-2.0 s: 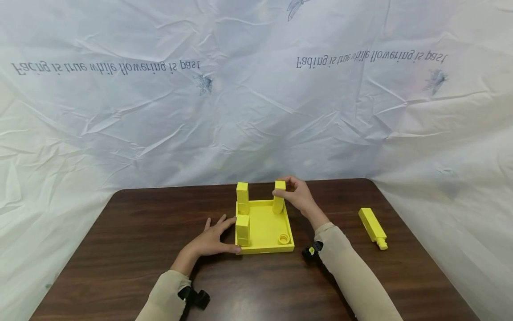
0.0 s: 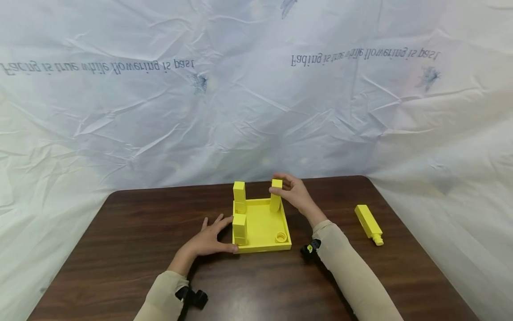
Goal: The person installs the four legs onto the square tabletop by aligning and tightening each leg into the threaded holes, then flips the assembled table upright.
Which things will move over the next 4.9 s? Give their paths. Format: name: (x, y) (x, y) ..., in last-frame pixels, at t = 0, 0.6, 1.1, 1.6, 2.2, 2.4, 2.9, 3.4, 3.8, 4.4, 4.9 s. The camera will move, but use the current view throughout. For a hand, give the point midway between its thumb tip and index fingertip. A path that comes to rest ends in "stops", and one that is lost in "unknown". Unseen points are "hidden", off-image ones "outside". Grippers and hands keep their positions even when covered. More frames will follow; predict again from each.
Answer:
right hand: (273, 183) (286, 180) (298, 181) (310, 184) (327, 186) (335, 187) (349, 191) (361, 193) (372, 193) (379, 198) (374, 206)

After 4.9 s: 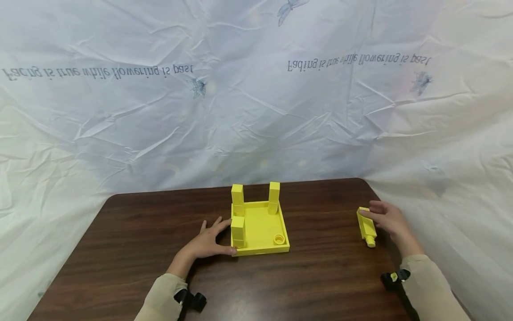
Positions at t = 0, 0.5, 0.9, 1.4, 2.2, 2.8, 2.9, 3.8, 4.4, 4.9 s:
yellow square table leg: (366, 226) (366, 227) (366, 227) (362, 221) (347, 213) (334, 210) (332, 210) (316, 208) (305, 208) (293, 214)
right hand: (371, 207) (368, 216) (367, 219) (364, 214) (348, 203) (336, 200) (335, 200) (321, 199) (311, 203) (298, 210)

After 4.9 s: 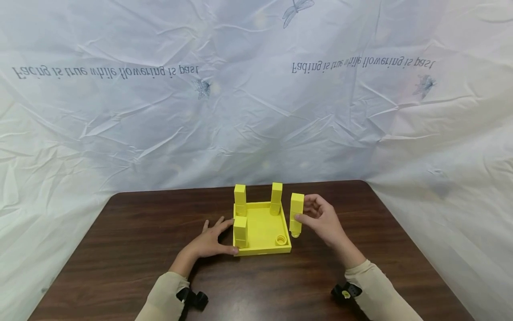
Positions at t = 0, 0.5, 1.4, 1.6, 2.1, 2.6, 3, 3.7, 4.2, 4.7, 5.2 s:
yellow square table leg: (297, 215) (284, 223) (283, 227) stops
right hand: (300, 211) (288, 220) (287, 226) (286, 226) (284, 223) (286, 219) (286, 219) (286, 224) stops

